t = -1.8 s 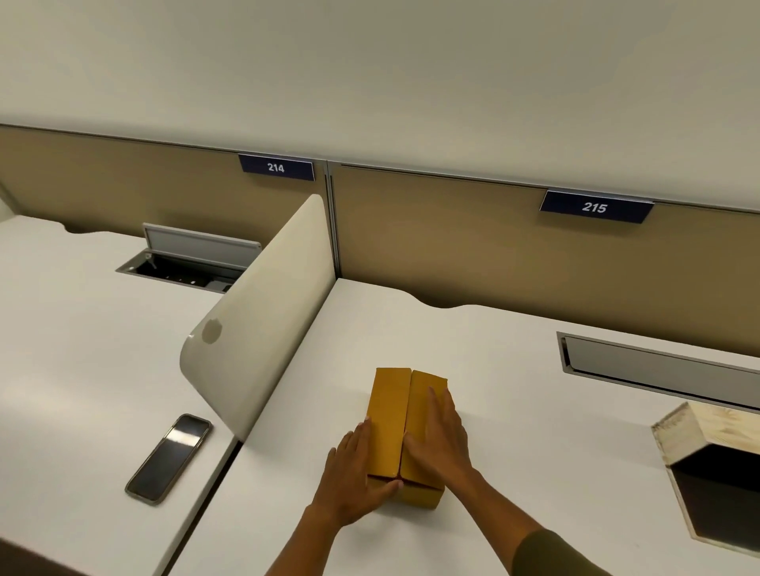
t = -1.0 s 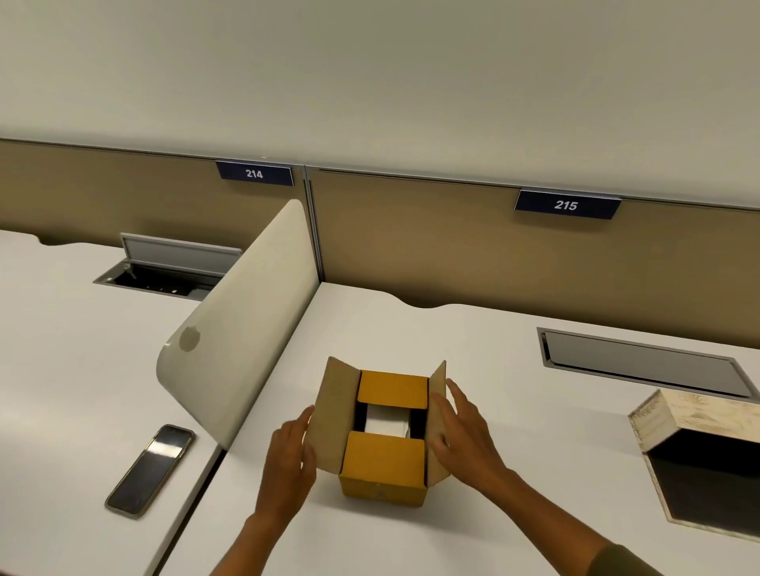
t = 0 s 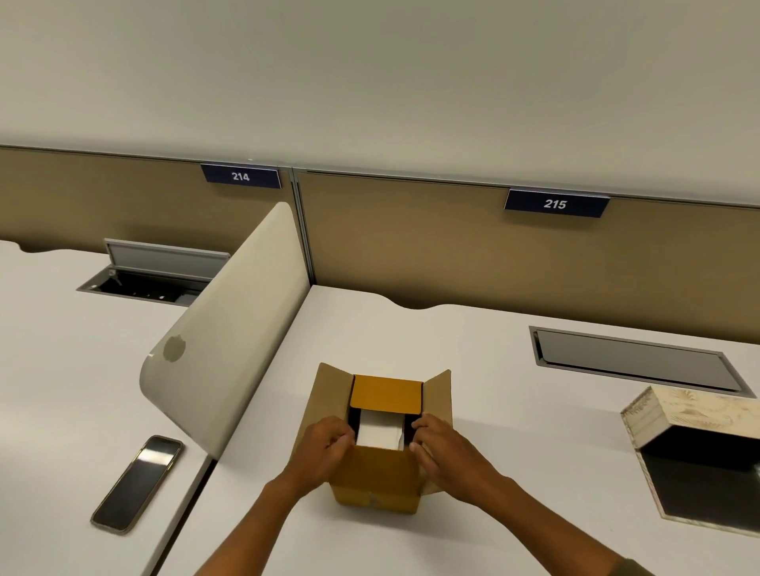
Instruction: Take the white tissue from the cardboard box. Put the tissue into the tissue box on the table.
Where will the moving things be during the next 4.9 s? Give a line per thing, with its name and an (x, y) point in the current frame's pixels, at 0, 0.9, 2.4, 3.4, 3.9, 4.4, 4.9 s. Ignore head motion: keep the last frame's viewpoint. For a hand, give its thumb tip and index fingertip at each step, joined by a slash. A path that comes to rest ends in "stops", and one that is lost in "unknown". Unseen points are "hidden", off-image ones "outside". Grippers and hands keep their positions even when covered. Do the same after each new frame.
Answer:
stack of white tissues: (380, 435) (380, 435) (382, 438) (388, 430) (445, 433) (651, 458) outside
left hand: (350, 436)/(355, 447) (380, 444)/(356, 414) (388, 448)/(379, 442) (392, 432)/(371, 409) (438, 452)/(411, 380) (573, 501)/(563, 473) (717, 500)/(681, 462)
right hand: (413, 440)/(414, 448) (385, 455)/(406, 418) (374, 434)/(396, 435) (383, 419)/(392, 406) (440, 386)/(459, 369) (615, 419)/(610, 396) outside

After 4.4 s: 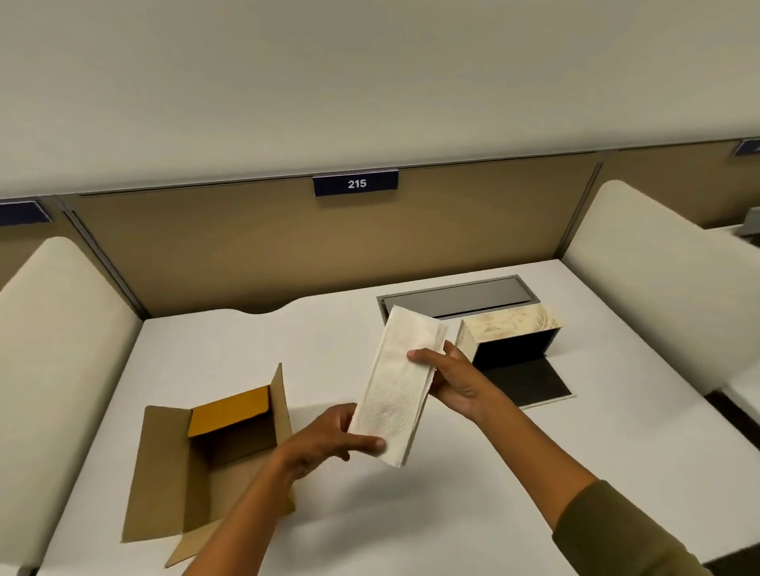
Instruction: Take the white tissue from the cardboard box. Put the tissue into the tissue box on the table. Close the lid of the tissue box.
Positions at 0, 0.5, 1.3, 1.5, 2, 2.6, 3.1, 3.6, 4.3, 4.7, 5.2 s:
stack of white tissues: (398, 385) (520, 351) (552, 359) (544, 361) (538, 373) (535, 374) (536, 376) (535, 365) stops
left hand: (384, 440)/(382, 419) (488, 393)/(468, 373) (520, 385)/(506, 360) (514, 386)/(500, 361) (514, 395)/(493, 367) (511, 399)/(496, 370) (506, 401)/(499, 382) (506, 373)/(500, 376) (498, 367)/(499, 373) (490, 364)/(476, 368) (476, 334)/(476, 336)
right hand: (406, 359)/(411, 340) (555, 344)/(548, 317) (587, 374)/(577, 339) (575, 377)/(565, 335) (565, 384)/(561, 356) (562, 384)/(559, 358) (566, 383)/(559, 364) (571, 371)/(560, 359) (561, 360)/(559, 361) (567, 353)/(567, 352) (563, 314)/(558, 314)

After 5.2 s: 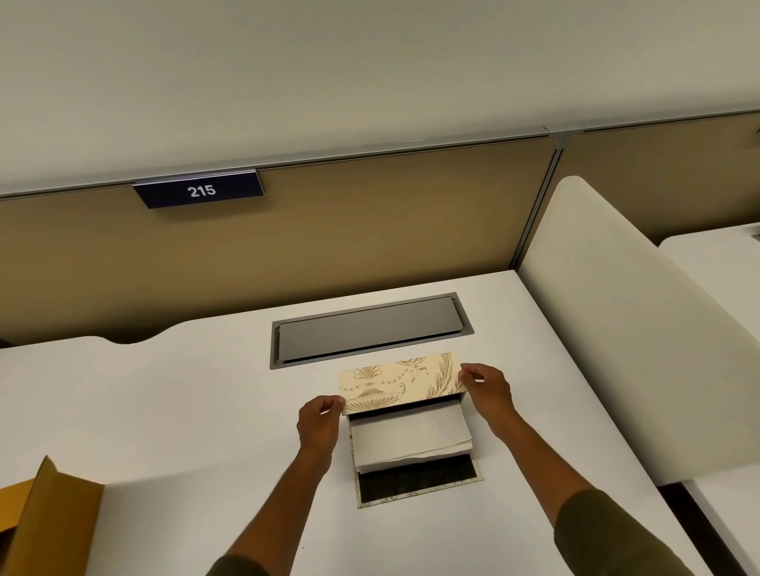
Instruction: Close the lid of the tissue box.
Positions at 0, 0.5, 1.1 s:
cream patterned tissue box: (404, 401) (406, 410) (413, 443)
left hand: (341, 401)/(344, 402) (344, 413)/(344, 416) (351, 477)/(352, 476)
right hand: (464, 373)/(464, 368) (469, 386)/(467, 382) (483, 450)/(483, 444)

